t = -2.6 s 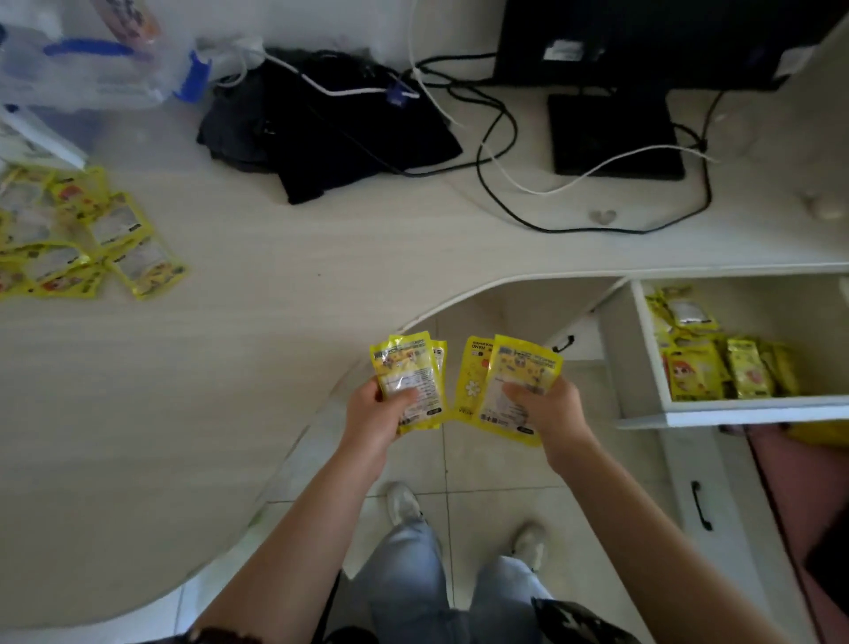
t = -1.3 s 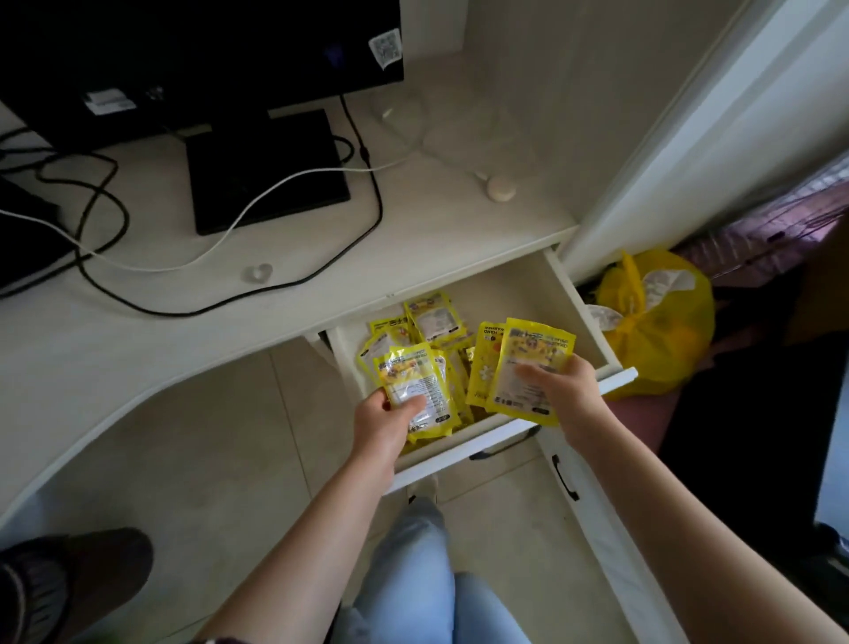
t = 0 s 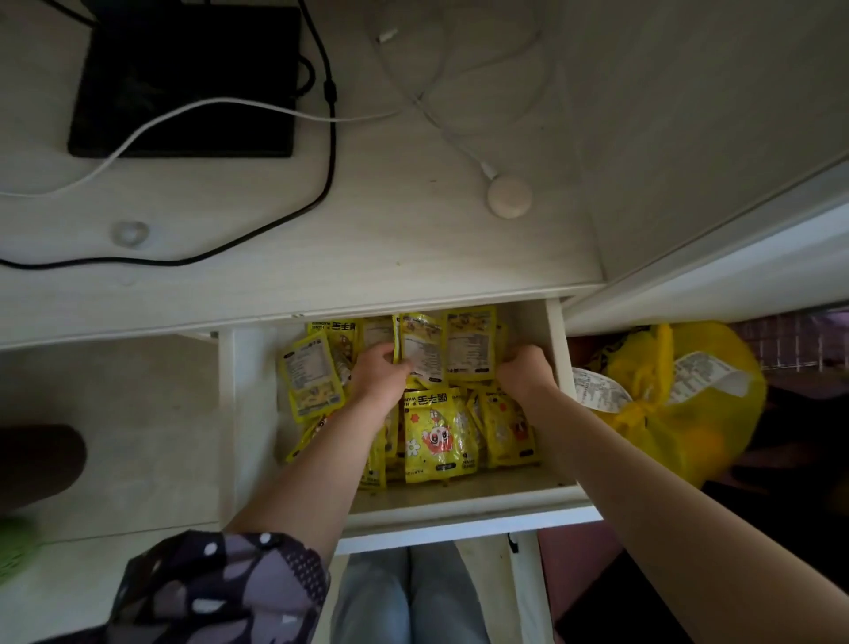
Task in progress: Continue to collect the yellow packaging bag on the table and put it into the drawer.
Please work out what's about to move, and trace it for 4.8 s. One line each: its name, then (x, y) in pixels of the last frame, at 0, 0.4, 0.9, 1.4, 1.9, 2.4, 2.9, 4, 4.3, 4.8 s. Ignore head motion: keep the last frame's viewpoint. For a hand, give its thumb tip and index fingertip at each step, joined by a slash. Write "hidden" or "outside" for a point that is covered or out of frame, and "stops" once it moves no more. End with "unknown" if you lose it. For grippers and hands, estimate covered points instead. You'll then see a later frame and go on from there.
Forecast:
left hand: (417, 357)/(396, 342) (366, 391)/(360, 368) (237, 532)/(242, 510) outside outside outside outside outside outside outside
right hand: (503, 369)/(497, 365) (501, 376)/(498, 364) (373, 443)/(369, 413) (86, 616)/(86, 575) outside outside outside outside outside outside

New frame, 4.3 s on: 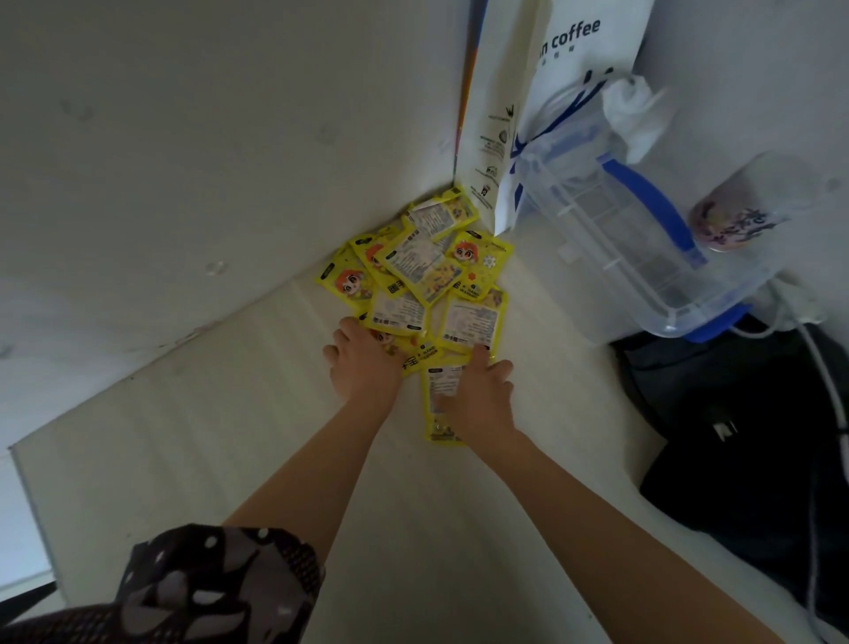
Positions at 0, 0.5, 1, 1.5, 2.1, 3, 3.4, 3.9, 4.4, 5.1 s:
bunch of yellow packets: (405, 348) (370, 375) (353, 383) (386, 308) (398, 309) (344, 374) (337, 357) (341, 305) (353, 281) (354, 285)
bunch of yellow packets: (448, 401) (463, 414) (486, 399) (489, 325) (470, 325) (495, 381) (497, 371) (469, 296) (425, 274) (448, 311)
left hand: (404, 353)/(351, 327) (371, 393)/(333, 356) (353, 388)/(352, 384) (391, 306)/(389, 307) (397, 309)/(386, 312) (349, 382)/(342, 376) (341, 365)/(310, 350) (350, 315)/(339, 298) (355, 287)/(347, 273) (362, 290)/(350, 280)
right hand: (441, 400)/(479, 348) (455, 421)/(491, 360) (479, 395)/(494, 385) (480, 313)/(500, 312) (468, 321)/(490, 306) (490, 383)/(513, 332) (491, 369)/(507, 357) (464, 289)/(476, 277) (422, 272)/(438, 252) (450, 310)/(472, 278)

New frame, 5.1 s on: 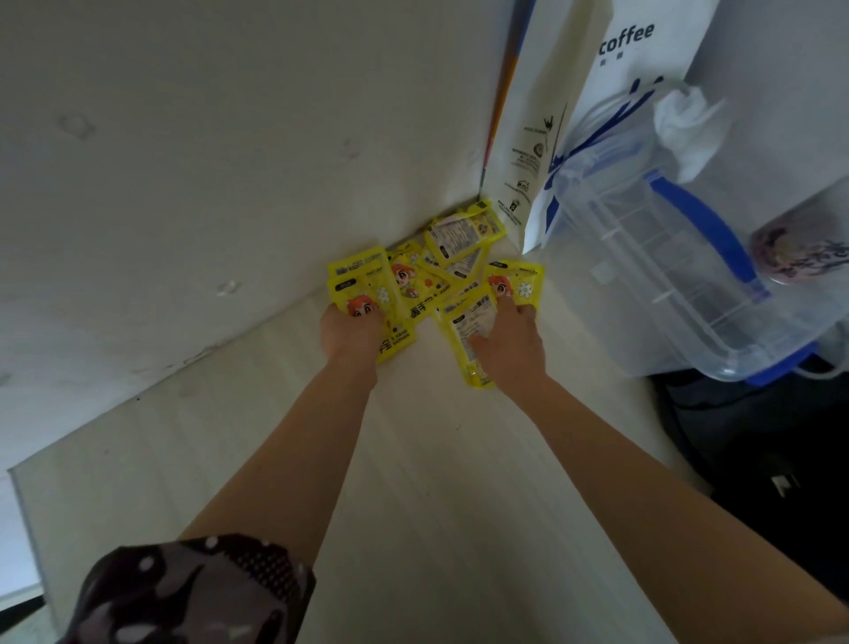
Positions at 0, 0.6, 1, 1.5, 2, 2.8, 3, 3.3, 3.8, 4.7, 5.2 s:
bunch of yellow packets: (371, 305) (377, 317) (394, 386) (416, 566) outside outside outside outside outside outside outside
bunch of yellow packets: (471, 335) (481, 349) (499, 381) (564, 553) outside outside outside outside outside outside outside
left hand: (381, 312)/(367, 300) (392, 321)/(375, 310) (403, 399)/(393, 381) (427, 589)/(422, 566) outside outside outside outside outside outside outside
right hand: (474, 335)/(498, 299) (475, 351)/(512, 319) (502, 386)/(528, 366) (578, 589)/(603, 564) outside outside outside unknown

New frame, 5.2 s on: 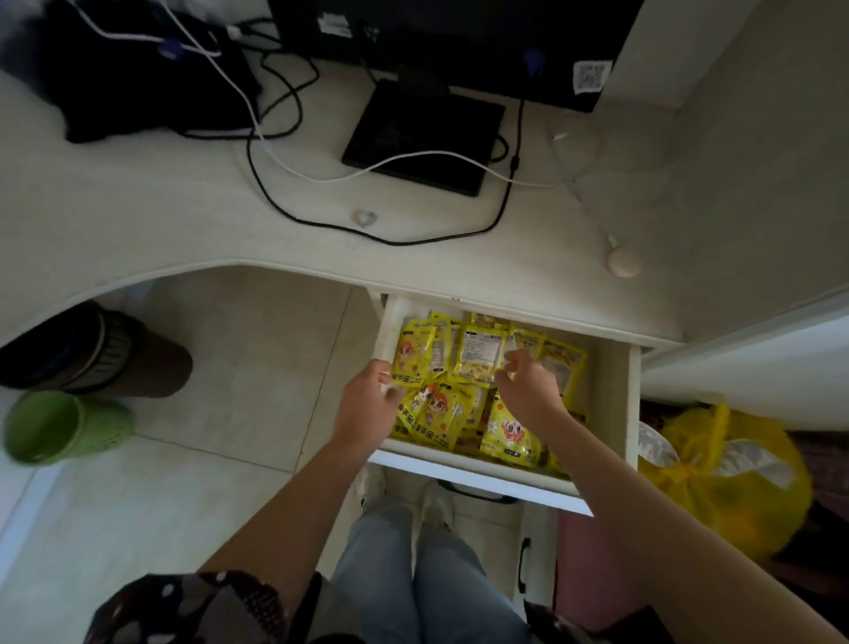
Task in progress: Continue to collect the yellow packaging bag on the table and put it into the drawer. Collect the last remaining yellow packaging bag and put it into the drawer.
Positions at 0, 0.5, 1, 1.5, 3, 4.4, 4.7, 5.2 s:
left hand: (395, 388)/(390, 367) (240, 453)/(245, 436) (13, 488)/(21, 473) outside outside outside outside outside
right hand: (500, 369)/(506, 353) (335, 413)/(336, 399) (131, 399)/(141, 383) (16, 333)/(27, 323) outside outside outside outside

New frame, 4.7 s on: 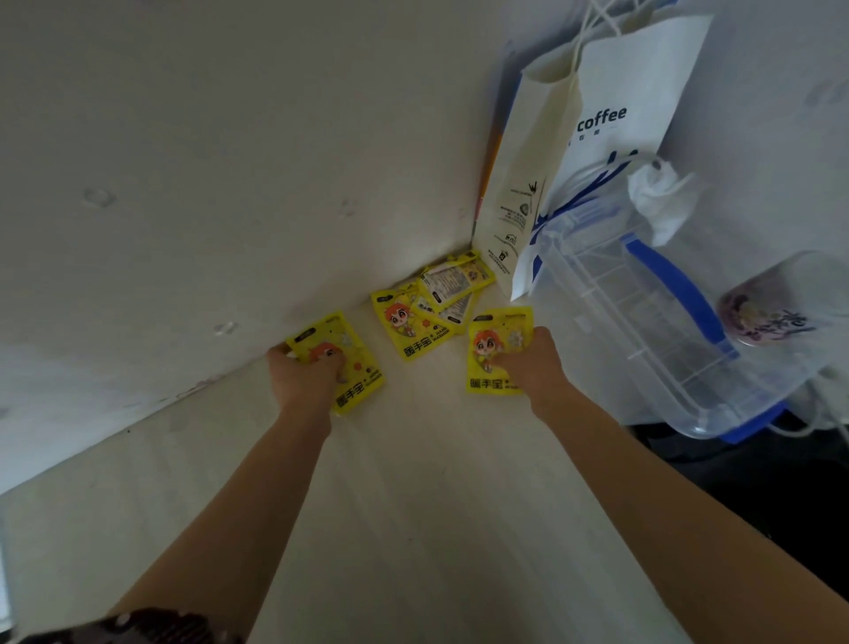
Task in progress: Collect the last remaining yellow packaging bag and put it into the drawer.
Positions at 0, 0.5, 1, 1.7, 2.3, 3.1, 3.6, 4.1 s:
bunch of yellow packets: (334, 363) (386, 321) (394, 320) (365, 336) (365, 340) (364, 385) (375, 579) outside
bunch of yellow packets: (499, 351) (470, 289) (468, 285) (472, 310) (459, 293) (477, 340) (517, 541) outside
left hand: (339, 356)/(311, 344) (388, 315)/(389, 307) (396, 311)/(394, 307) (364, 327)/(357, 320) (369, 332)/(361, 313) (364, 373)/(351, 360) (373, 559)/(358, 545) outside
right hand: (485, 353)/(514, 340) (459, 291)/(470, 292) (461, 292)/(477, 290) (466, 312)/(473, 310) (448, 282)/(458, 288) (476, 330)/(476, 325) (522, 539)/(522, 513) outside

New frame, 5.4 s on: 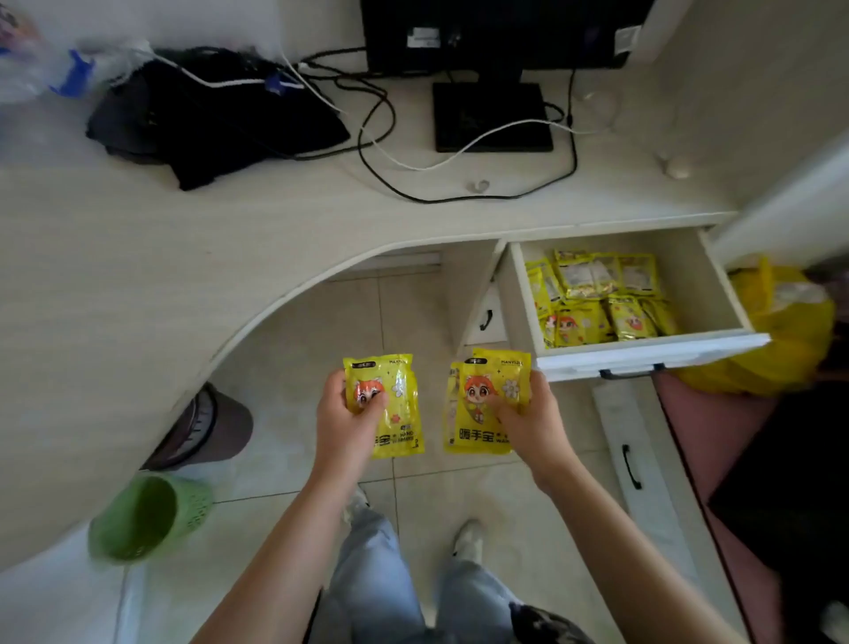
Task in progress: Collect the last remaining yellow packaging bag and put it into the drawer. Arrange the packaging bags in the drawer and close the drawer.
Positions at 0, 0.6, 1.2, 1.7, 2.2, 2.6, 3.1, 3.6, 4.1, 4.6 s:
white drawer with black handle: (624, 303) (624, 303) (624, 303) (624, 303) (624, 303) (624, 303) (624, 303) (626, 304) (617, 286) (605, 263)
bunch of yellow packets: (385, 405) (557, 374) (576, 315) (565, 320) (562, 325) (575, 316) stops
bunch of yellow packets: (488, 401) (644, 384) (647, 297) (625, 300) stops
left hand: (383, 395)/(372, 379) (555, 361)/(549, 346) (578, 301)/(560, 289) (565, 311)/(540, 299) (558, 324)/(532, 307) (576, 319)/(566, 306) (593, 349)/(600, 348) (579, 362)/(571, 367) (583, 341)/(574, 342) (566, 292)/(569, 292)
right hand: (489, 395)/(502, 375) (644, 377)/(659, 363) (646, 290)/(667, 282) (619, 289)/(624, 278) (649, 298)/(638, 294) (669, 298)/(654, 297) (711, 347)/(700, 352) (723, 346)/(715, 345) (715, 327)/(702, 330) (694, 277)/(683, 283)

